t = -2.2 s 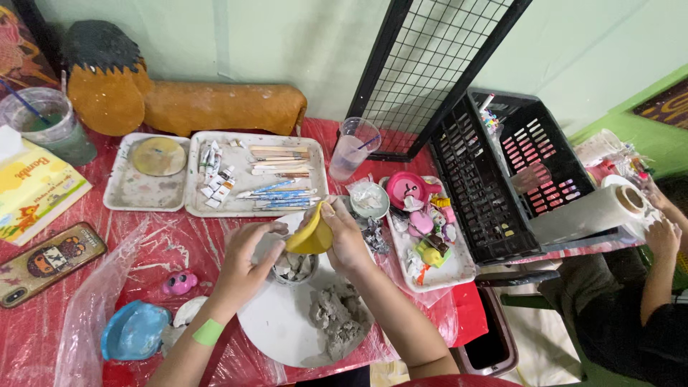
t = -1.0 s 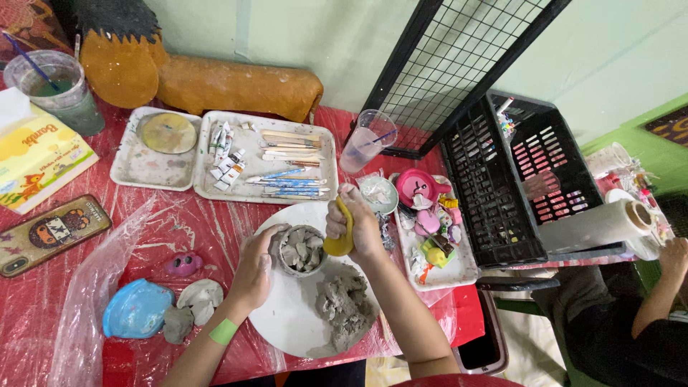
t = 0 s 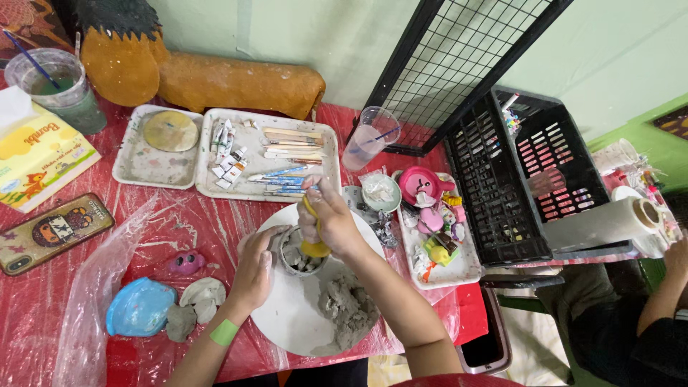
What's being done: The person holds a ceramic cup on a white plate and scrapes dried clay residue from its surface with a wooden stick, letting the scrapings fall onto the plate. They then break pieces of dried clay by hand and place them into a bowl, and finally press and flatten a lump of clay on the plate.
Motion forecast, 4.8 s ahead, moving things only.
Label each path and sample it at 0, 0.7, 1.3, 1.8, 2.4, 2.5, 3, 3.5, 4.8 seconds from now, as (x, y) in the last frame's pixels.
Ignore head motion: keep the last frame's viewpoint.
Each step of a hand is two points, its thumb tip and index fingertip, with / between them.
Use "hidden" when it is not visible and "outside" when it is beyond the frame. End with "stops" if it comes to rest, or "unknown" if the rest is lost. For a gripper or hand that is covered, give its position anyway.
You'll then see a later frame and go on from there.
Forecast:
round yellow sponge: (314, 234) (316, 230) (331, 221) (330, 216) (314, 229) (310, 229) hidden hidden hidden
left hand: (265, 250)/(283, 226) (269, 253)/(279, 226) (273, 255)/(279, 229) (266, 255)/(276, 229) (269, 256)/(277, 229) (270, 255)/(277, 230) (276, 255)/(280, 230) (275, 257)/(279, 232) (313, 285)/(274, 225)
right hand: (311, 193)/(307, 190) (309, 191)/(304, 193) (325, 233)/(337, 191) (338, 207)/(338, 198) (314, 199)/(309, 227) (310, 198)/(308, 228) (321, 202)/(320, 229) (318, 199)/(317, 227) (328, 201)/(320, 227)

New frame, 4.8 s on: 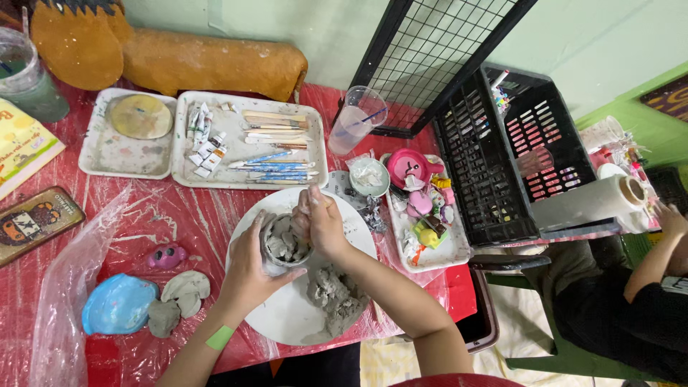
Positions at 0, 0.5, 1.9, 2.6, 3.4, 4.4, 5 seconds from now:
round yellow sponge: hidden (326, 213) (345, 221) stops
small ceramic bowl of clay pieces: (285, 241) (287, 240) (276, 250) stops
right hand: (315, 187)/(308, 213) (322, 223)/(326, 198) (288, 256)/(286, 244) (279, 264)/(280, 246) (308, 261)/(306, 243) (300, 246)/(299, 237) (282, 246)/(286, 238)

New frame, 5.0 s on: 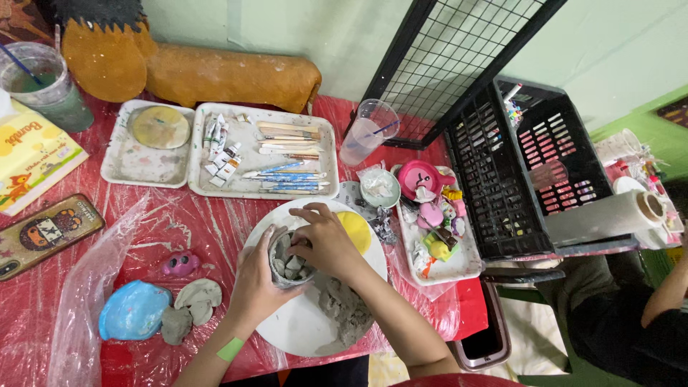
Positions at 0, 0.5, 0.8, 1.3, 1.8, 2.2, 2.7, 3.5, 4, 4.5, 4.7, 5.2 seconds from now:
small ceramic bowl of clay pieces: (290, 258) (291, 254) (293, 255) (290, 254) (233, 241) (183, 215) stops
smooth gray clay lump: (175, 325) (175, 325) (175, 325) (175, 325) (175, 325) (175, 325) (177, 316) (178, 324) (178, 326) (281, 296) (288, 301) (292, 295)
thin clay scraping tool: hidden hidden hidden hidden hidden hidden hidden hidden hidden hidden (393, 308) (320, 295)
left hand: (308, 287)/(269, 226) (305, 284)/(267, 222) (306, 284)/(269, 224) (307, 282)/(270, 224) (261, 260)/(204, 210) (216, 226)/(158, 172) (193, 311)/(181, 281) (186, 331)/(172, 303) (170, 345)/(164, 316) (287, 305)/(267, 275) (288, 320)/(280, 282) (301, 309)/(290, 269)
right hand: (292, 254)/(296, 246) (302, 252)/(308, 244) (305, 244)/(307, 236) (300, 241)/(298, 229) (413, 274)/(407, 267) (397, 271)/(389, 268) (391, 286)/(384, 283) (388, 282)/(384, 275) (400, 298)/(404, 292) (401, 305)/(404, 300) (394, 317)/(393, 307) (330, 309)/(331, 300)

